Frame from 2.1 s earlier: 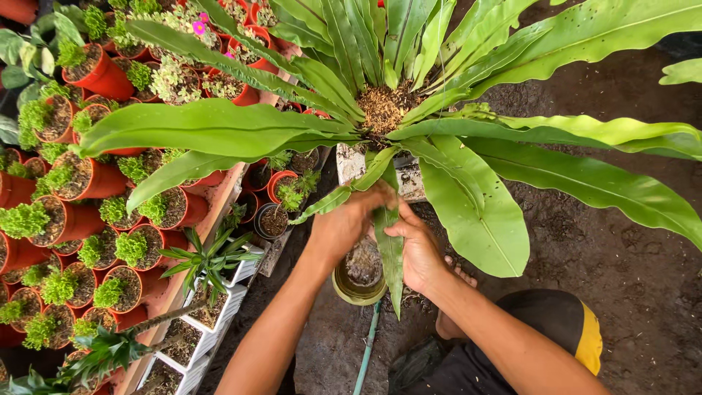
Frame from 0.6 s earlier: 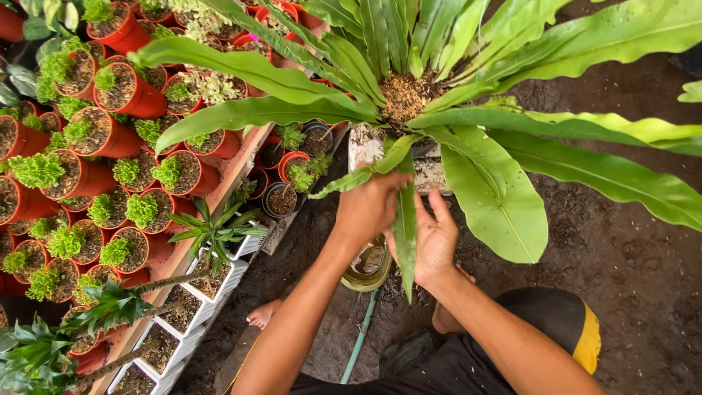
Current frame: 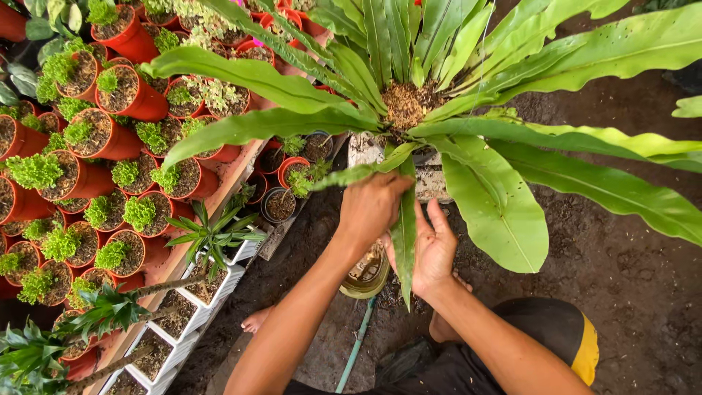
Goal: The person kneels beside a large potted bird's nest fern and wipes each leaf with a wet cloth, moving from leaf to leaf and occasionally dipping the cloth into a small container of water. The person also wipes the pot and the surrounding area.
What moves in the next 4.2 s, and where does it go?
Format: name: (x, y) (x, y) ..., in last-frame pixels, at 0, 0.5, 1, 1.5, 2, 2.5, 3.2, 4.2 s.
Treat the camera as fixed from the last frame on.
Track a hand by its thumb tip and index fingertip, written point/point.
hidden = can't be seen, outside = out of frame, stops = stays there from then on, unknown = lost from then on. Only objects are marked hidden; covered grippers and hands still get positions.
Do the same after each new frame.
small tan wiping cloth: hidden hidden (420, 279) (416, 250) (412, 216) (406, 176) hidden hidden
left hand: (395, 194)/(407, 181) (390, 188)/(401, 178) (404, 303)/(419, 294) (354, 259)/(355, 255) (353, 260)/(359, 251) (368, 196)/(376, 178) (397, 156)/(422, 148) (415, 153)/(426, 154)
right hand: (438, 194)/(398, 182) (441, 201)/(395, 188) (459, 199)/(412, 178) (443, 192)/(423, 187) (446, 154)/(445, 155) (444, 184)/(435, 171) (470, 185)/(432, 177) (473, 183)/(441, 208)

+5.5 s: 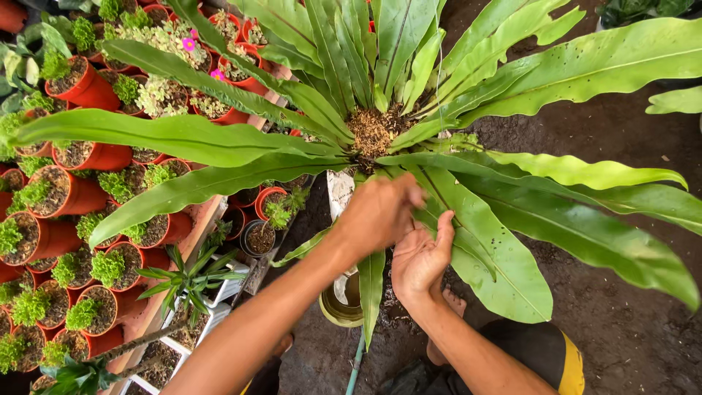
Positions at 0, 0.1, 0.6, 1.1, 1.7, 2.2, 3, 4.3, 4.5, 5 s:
small tan wiping cloth: hidden hidden hidden (410, 192) (348, 253) (310, 290) hidden hidden hidden (418, 195)
left hand: (404, 206)/(413, 197) (415, 221)/(419, 209) (398, 203)/(402, 184) (380, 219)/(402, 191) (353, 285)/(353, 285) (302, 296)/(307, 284) (379, 165)/(380, 157) (392, 169)/(386, 151) (392, 171)/(391, 154) (424, 196)/(405, 189)
right hand: (454, 214)/(413, 204) (459, 215)/(426, 210) (461, 212)/(408, 203) (457, 215)/(403, 196) (462, 214)/(424, 190) (451, 221)/(419, 199) (450, 221)/(417, 202) (449, 221)/(420, 200) (458, 224)/(425, 197) (470, 244)/(446, 215)

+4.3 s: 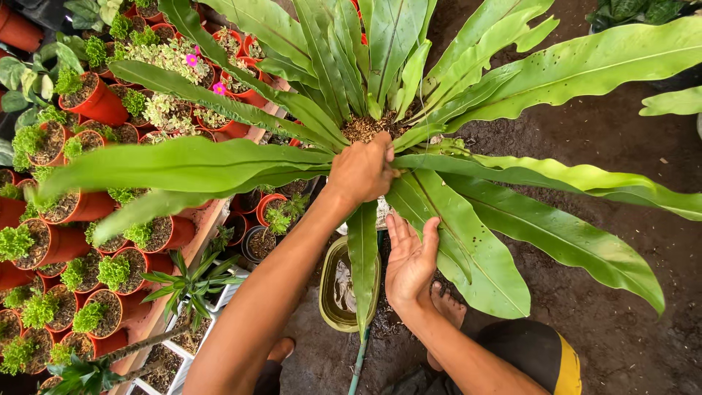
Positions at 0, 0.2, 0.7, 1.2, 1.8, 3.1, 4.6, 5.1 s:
small tan wiping cloth: hidden hidden (408, 198) (423, 228) hidden hidden hidden (390, 150)
left hand: (387, 174)/(380, 156) (386, 176)/(384, 159) (414, 198)/(395, 192) (404, 219)/(383, 211) (426, 210)/(422, 204) (355, 289)/(349, 289) (376, 168)/(386, 158) (381, 164)/(376, 163)
right hand: (440, 222)/(413, 203) (449, 226)/(418, 200) (460, 244)/(437, 217) (472, 248)/(448, 215) (470, 246)/(452, 219) (434, 207)/(426, 189) (393, 86)/(402, 71) (388, 84)/(397, 70)

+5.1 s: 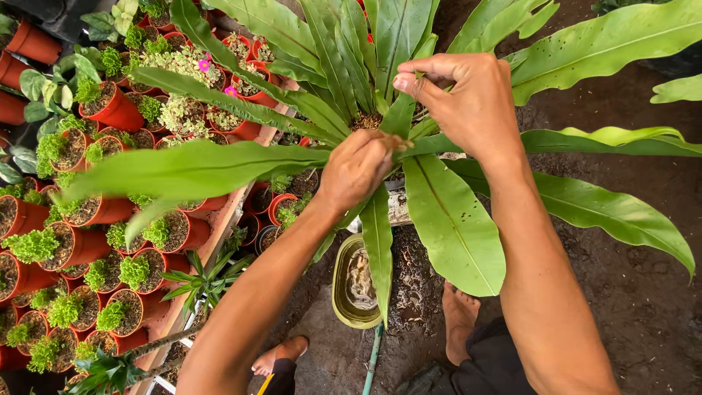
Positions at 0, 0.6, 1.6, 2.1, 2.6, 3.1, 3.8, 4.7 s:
small tan wiping cloth: (399, 144) hidden hidden hidden (405, 141) (413, 120) (430, 73) hidden
left hand: (391, 159)/(386, 157) (375, 167)/(380, 156) (375, 160)/(387, 147) (389, 157)/(384, 149) (392, 159)/(394, 153) (410, 119)/(414, 113) (417, 83)/(411, 80) (360, 284)/(364, 287)
right hand: (397, 77)/(405, 64) (400, 75)/(407, 60) (412, 72)/(420, 64) (415, 71)/(421, 63) (415, 75)/(421, 67) (417, 67)/(414, 77) (421, 99)/(408, 80) (406, 92)/(402, 76)

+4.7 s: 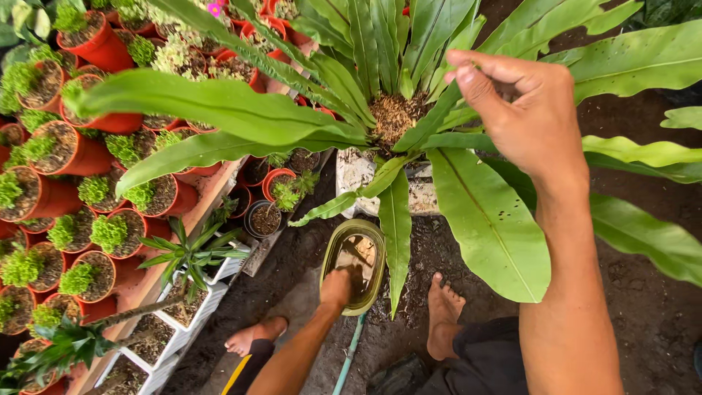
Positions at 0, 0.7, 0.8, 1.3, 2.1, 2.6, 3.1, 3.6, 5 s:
small tan wiping cloth: hidden (333, 230) (401, 180) (418, 161) (435, 142) (429, 136) hidden hidden hidden
left hand: (349, 271)/(352, 274) (305, 247)/(309, 236) (366, 207)/(383, 188) (417, 107)/(432, 90) (415, 150)/(433, 139) (416, 146)/(410, 143) (401, 160)/(416, 148) (456, 76)/(463, 72) (400, 143)/(408, 134)
right hand: (461, 72)/(456, 54) (455, 72)/(450, 54) (455, 74)/(450, 59) (459, 70)/(454, 51) (473, 64)/(467, 50) (474, 55)/(468, 48) (476, 59)/(467, 50) (508, 58)/(469, 50) (478, 72)/(475, 47)

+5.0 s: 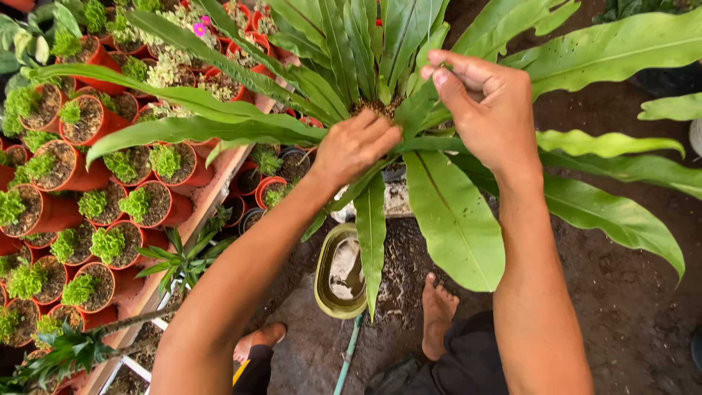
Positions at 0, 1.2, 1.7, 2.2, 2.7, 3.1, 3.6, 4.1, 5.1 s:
small tan wiping cloth: hidden hidden hidden (281, 232) (318, 177) (355, 122) (260, 219) hidden hidden
left hand: (380, 146)/(386, 137) (335, 284)/(334, 273) (365, 280)/(359, 280) (270, 244)/(271, 230) (350, 129)/(359, 120) (335, 145)/(332, 135) (255, 231)/(255, 219) (364, 144)/(365, 140) (362, 134)/(363, 127)
right hand: (438, 76)/(434, 54) (447, 172)/(430, 137) (310, 153)/(321, 99) (355, 94)/(373, 110) (382, 90)/(396, 106) (369, 101)/(380, 114) (282, 188)/(298, 142) (319, 110)/(336, 110) (347, 122)/(366, 116)

